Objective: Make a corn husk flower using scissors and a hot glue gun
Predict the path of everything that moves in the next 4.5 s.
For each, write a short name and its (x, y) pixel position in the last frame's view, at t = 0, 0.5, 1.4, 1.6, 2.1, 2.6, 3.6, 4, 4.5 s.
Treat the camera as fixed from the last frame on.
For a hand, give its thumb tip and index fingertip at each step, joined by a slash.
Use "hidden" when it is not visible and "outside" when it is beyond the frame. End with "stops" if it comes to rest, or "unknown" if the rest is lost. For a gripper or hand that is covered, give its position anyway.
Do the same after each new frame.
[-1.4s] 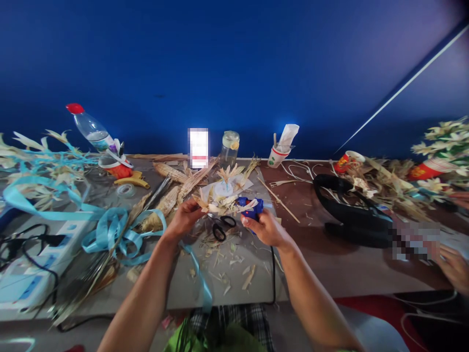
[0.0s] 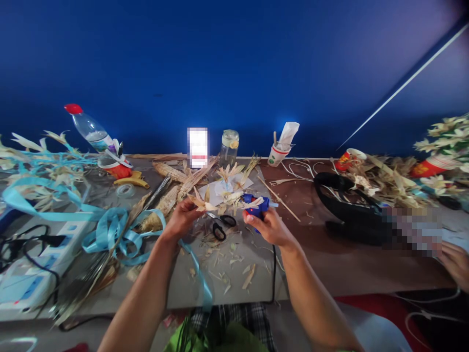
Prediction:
blue hot glue gun: (256, 206) (253, 197) stops
corn husk flower: (204, 204) (211, 207) (215, 213) (216, 216) (215, 215) (216, 216) (215, 209) (212, 206) (216, 203)
left hand: (208, 212)/(206, 207) (213, 216)/(209, 209) (217, 219)/(218, 216) (217, 220)/(221, 217) (217, 220)/(219, 217) (217, 223)/(222, 218) (214, 216)/(216, 213) (212, 213)/(213, 210) (219, 210)/(216, 210)
right hand: (246, 217)/(248, 222) (252, 205)/(263, 188) (218, 211)/(219, 212) (220, 207)/(223, 214) (219, 206)/(223, 215) (219, 209)/(224, 218) (222, 210)/(218, 208) (211, 216)/(213, 209) (214, 208)/(218, 208)

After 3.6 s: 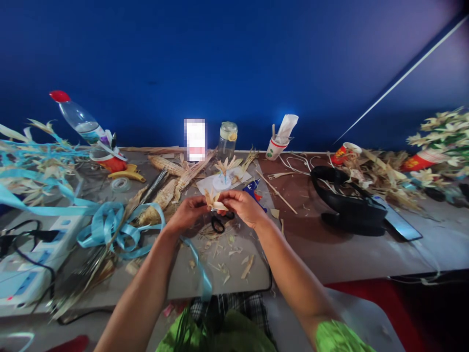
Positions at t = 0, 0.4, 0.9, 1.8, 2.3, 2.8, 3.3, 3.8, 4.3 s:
right hand: (221, 203)/(217, 201) (209, 209)/(212, 202) (213, 201)/(217, 201) (211, 202)/(214, 205) (236, 198)/(228, 183) (223, 200)/(224, 204) (225, 199)/(228, 202) (225, 198)/(224, 204) (232, 188)/(225, 191)

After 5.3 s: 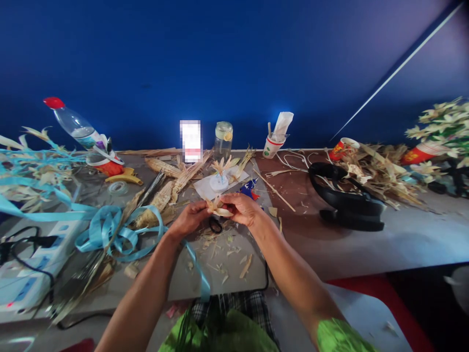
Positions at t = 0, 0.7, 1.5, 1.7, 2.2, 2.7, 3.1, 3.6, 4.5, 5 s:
corn husk flower: (216, 208) (209, 197) (204, 190) (203, 189) (201, 188) (200, 187) (198, 188) (196, 189) stops
left hand: (215, 211)/(218, 210) (208, 203)/(206, 209) (204, 199)/(204, 202) (204, 198)/(204, 202) (205, 197)/(203, 200) (203, 196)/(202, 199) (198, 198)/(202, 200) (197, 198)/(200, 206) (194, 196)/(196, 200) (195, 196)/(197, 197)
right hand: (219, 197)/(221, 203) (229, 181)/(223, 189) (213, 200)/(210, 200) (212, 200)/(209, 198) (209, 202)/(205, 197) (207, 204)/(203, 197) (206, 209)/(201, 197) (203, 212)/(198, 196) (209, 205)/(203, 199) (243, 201)/(251, 194)

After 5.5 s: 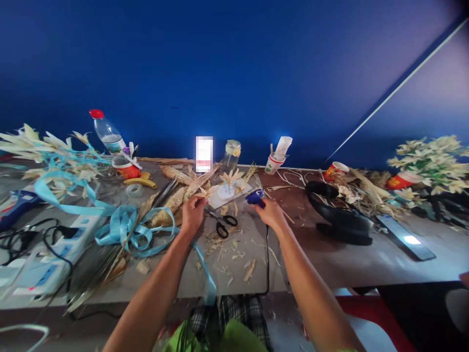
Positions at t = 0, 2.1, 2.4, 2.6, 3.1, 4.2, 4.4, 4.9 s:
blue hot glue gun: hidden (241, 208) (241, 204) (241, 205) (242, 204) (255, 202) (252, 207) (256, 200)
left hand: (206, 200)/(207, 202) (209, 198)/(208, 203) (210, 199)/(210, 203) (209, 198)/(209, 203) (209, 199)/(209, 203) (209, 198)/(207, 201) (210, 199)/(208, 200) (215, 203)/(211, 205)

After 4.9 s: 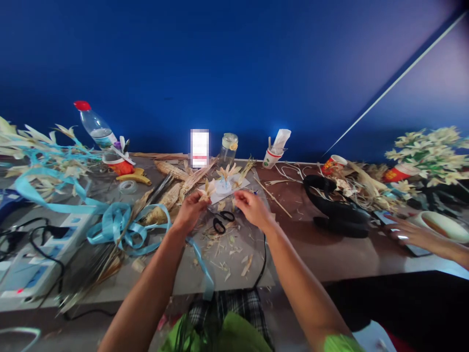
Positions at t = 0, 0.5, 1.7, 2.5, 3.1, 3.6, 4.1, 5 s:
corn husk flower: (208, 190) (213, 196) (215, 200) (217, 203) (218, 201) (218, 202) (216, 199) (217, 195)
left hand: (211, 199)/(208, 201) (214, 201)/(212, 203) (209, 203)/(211, 206) (210, 203)/(216, 206) (211, 205)/(218, 204) (210, 206)/(217, 206) (209, 201)/(213, 203) (210, 202)/(212, 205)
right hand: (235, 201)/(234, 195) (218, 197)/(216, 194) (233, 189)/(225, 198) (225, 196)/(227, 199) (222, 198)/(222, 202) (220, 199)/(221, 205) (220, 198)/(219, 199) (214, 201)/(214, 198)

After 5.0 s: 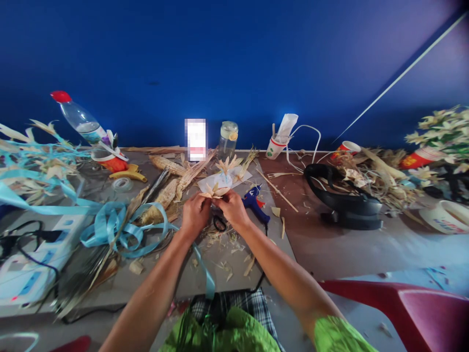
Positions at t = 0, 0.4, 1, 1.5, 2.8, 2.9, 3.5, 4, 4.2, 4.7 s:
corn husk flower: (215, 192) (216, 189) (217, 185) (215, 189) (188, 174) (189, 174) (186, 174) (178, 175) (183, 176) (189, 198)
left hand: (207, 199)/(211, 202) (212, 199)/(216, 202) (213, 196)/(215, 196) (214, 197)/(214, 198) (195, 187)/(192, 190) (195, 187)/(192, 190) (189, 187)/(185, 189) (185, 186)/(183, 190) (190, 187)/(188, 191) (193, 209)/(196, 210)
right hand: (212, 199)/(212, 195) (213, 197)/(215, 196) (217, 194)/(218, 196) (215, 196)/(218, 196) (231, 184)/(228, 188) (230, 188)/(229, 192) (245, 178)/(245, 172) (241, 187)/(237, 188) (255, 185)/(251, 185) (203, 219)/(201, 224)

